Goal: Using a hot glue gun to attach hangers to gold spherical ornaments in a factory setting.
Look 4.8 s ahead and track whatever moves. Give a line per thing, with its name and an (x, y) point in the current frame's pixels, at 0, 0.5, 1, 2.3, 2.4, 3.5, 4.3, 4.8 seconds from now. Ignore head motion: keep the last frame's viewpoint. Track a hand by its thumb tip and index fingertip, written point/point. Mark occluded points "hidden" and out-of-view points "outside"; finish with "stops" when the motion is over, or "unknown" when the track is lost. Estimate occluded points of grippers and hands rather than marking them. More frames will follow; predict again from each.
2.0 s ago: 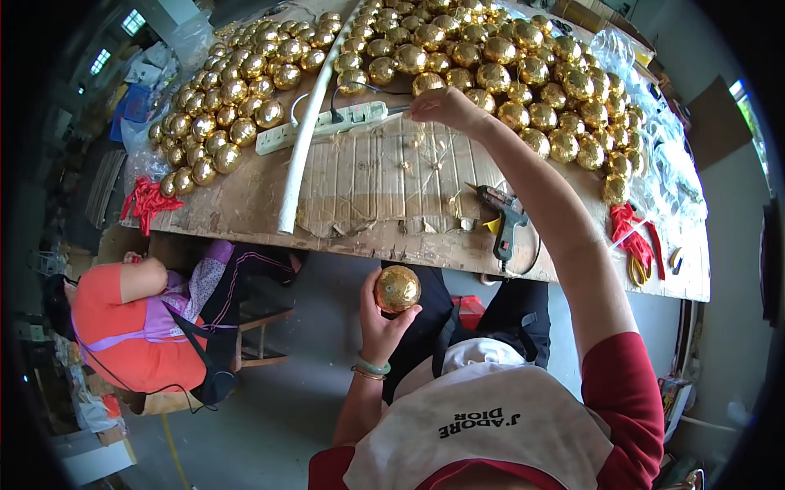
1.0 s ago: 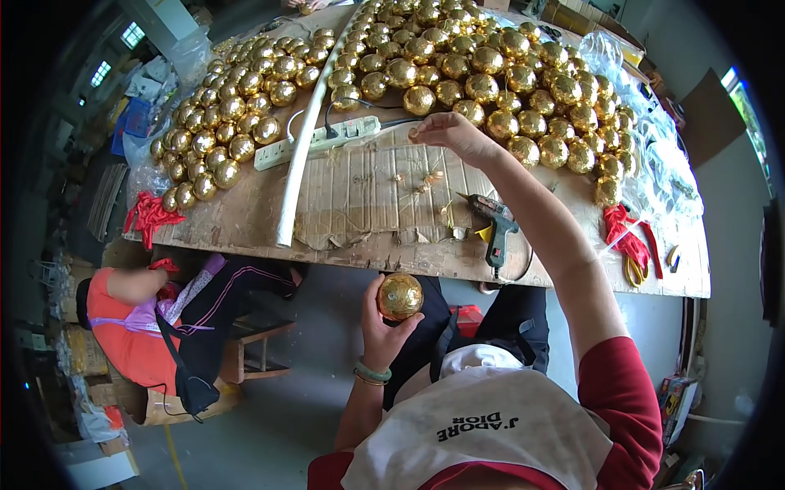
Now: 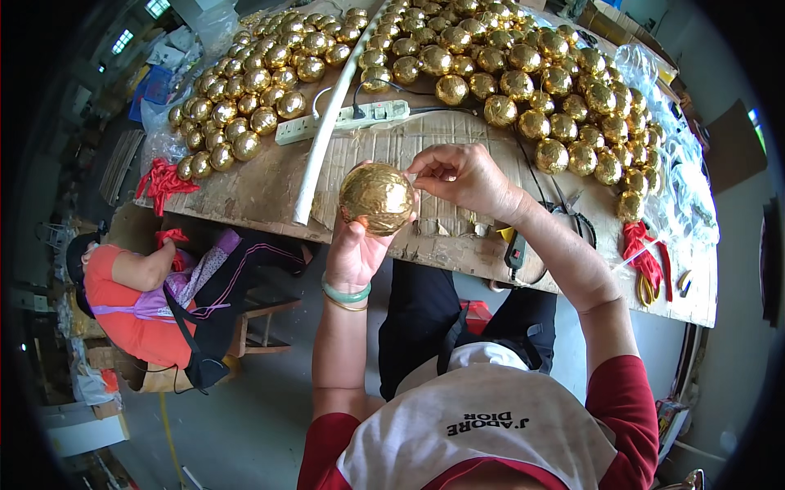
gold ball ornament: (377, 198) (392, 209) (392, 233) (420, 233) (421, 233) (429, 250) (436, 249) (421, 235)
gold hanger cap with string loop: (410, 178) (422, 173) (424, 207) (442, 223) (443, 223) (449, 244) (451, 240) (437, 224)
gold hanger cap with string loop: hidden hidden (466, 201) (471, 222) (471, 222) (491, 255) hidden hidden
left hand: (362, 226)/(375, 163) (410, 237)/(377, 178) (361, 261)/(391, 190) (435, 257)/(414, 202) (435, 257)/(415, 203) (444, 272)/(429, 220) (451, 271)/(438, 218) (447, 260)/(410, 204)
right hand: (419, 186)/(414, 175) (433, 180)/(430, 172) (437, 210)/(429, 201) (459, 222)/(452, 213) (459, 222)/(452, 213) (460, 254)/(460, 239) (455, 252)/(466, 236) (444, 231)/(428, 207)

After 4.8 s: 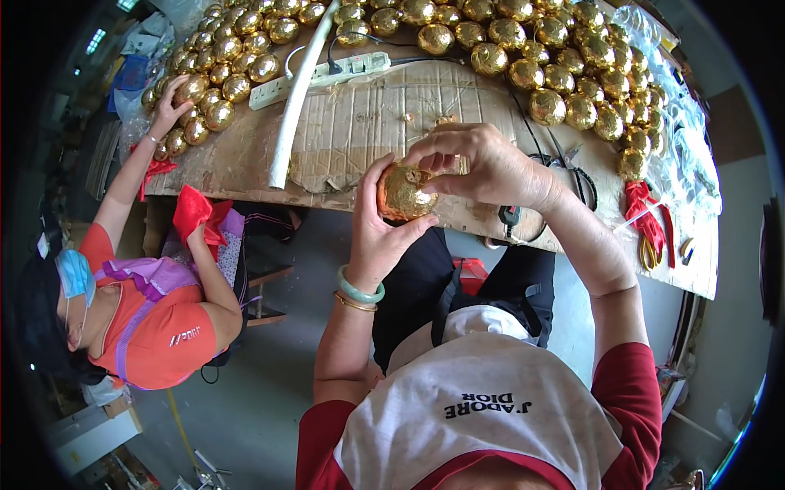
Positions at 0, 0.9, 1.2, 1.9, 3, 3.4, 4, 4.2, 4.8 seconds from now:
gold ball ornament: (406, 192) (417, 202) (415, 199) (419, 205) (389, 168) (397, 167) (387, 178) (392, 179) (392, 184)
gold hanger cap with string loop: (422, 179) (425, 188) (428, 184) (432, 192) (418, 162) (419, 167) (419, 175) (419, 177) (411, 158)
gold hanger cap with string loop: hidden hidden (457, 191) (457, 206) (434, 158) (435, 161) (436, 165) (437, 167) (428, 156)
left hand: (436, 218)/(392, 158) (445, 230)/(406, 167) (443, 225)/(403, 164) (444, 225)/(408, 169) (416, 189)/(372, 142) (420, 180)/(379, 151) (406, 195)/(369, 156) (414, 195)/(373, 155) (405, 161)/(402, 157)
right hand: (430, 186)/(411, 160) (439, 192)/(424, 178) (431, 182)/(422, 171) (438, 195)/(428, 183) (426, 176)/(418, 148) (421, 175)/(415, 160) (423, 172)/(417, 156) (432, 181)/(426, 161) (435, 176)/(425, 152)

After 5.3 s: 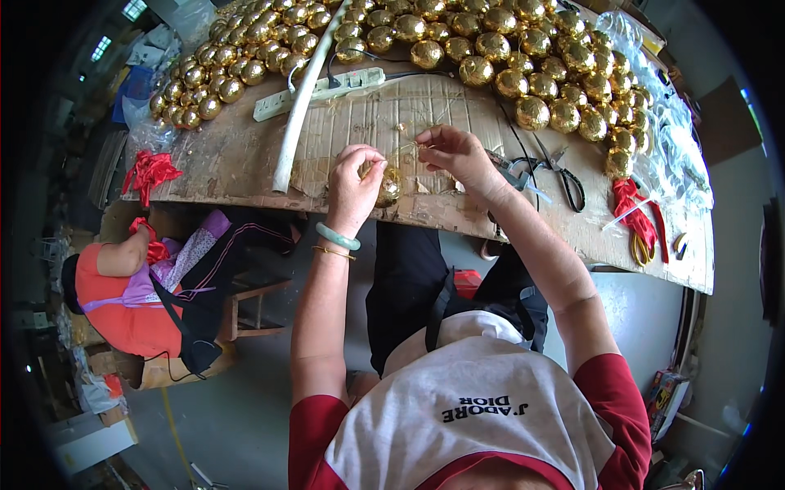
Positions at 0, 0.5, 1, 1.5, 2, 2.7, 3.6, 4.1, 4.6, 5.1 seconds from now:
gold hanger cap with string loop: (391, 159) (392, 161) (387, 161) (386, 162) (387, 160) (386, 160) (387, 162) (386, 165) (382, 166) (393, 196)
gold hanger cap with string loop: (418, 146) (406, 151) (397, 157) (398, 157) (398, 156) (402, 149) (399, 153) (396, 159) (405, 144) (430, 139)
left hand: (381, 163)/(377, 161) (385, 162)/(384, 156) (379, 156)/(378, 154) (376, 158)/(374, 157) (378, 158)/(374, 158) (375, 157)/(371, 156) (379, 159)/(378, 156) (377, 160)/(375, 159) (371, 160)/(370, 159) (396, 216)/(358, 165)
right hand: (421, 153)/(416, 142) (409, 155)/(402, 140) (399, 165)/(394, 150) (400, 151)/(401, 150) (398, 163)/(398, 156) (406, 157)/(401, 151) (396, 166)/(392, 158) (396, 167)/(393, 158) (403, 142)/(401, 141) (430, 135)/(427, 136)

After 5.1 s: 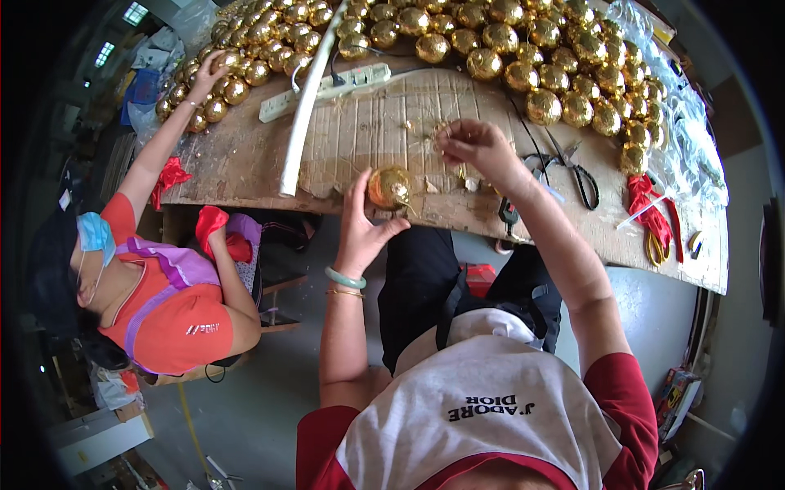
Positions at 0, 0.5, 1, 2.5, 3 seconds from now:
gold ball ornament: (390, 187) (371, 180) outside hidden hidden
gold hanger cap with string loop: (439, 143) (477, 191) (501, 207) (471, 183) (474, 169)
left hand: (406, 222)/(368, 171) (388, 196)/(361, 158) outside (465, 181)/(482, 167) (445, 173)/(451, 168)
right hand: (439, 140)/(436, 140) (479, 193)/(474, 195) (507, 212)/(500, 208) (502, 168)/(468, 169) (499, 160)/(477, 158)

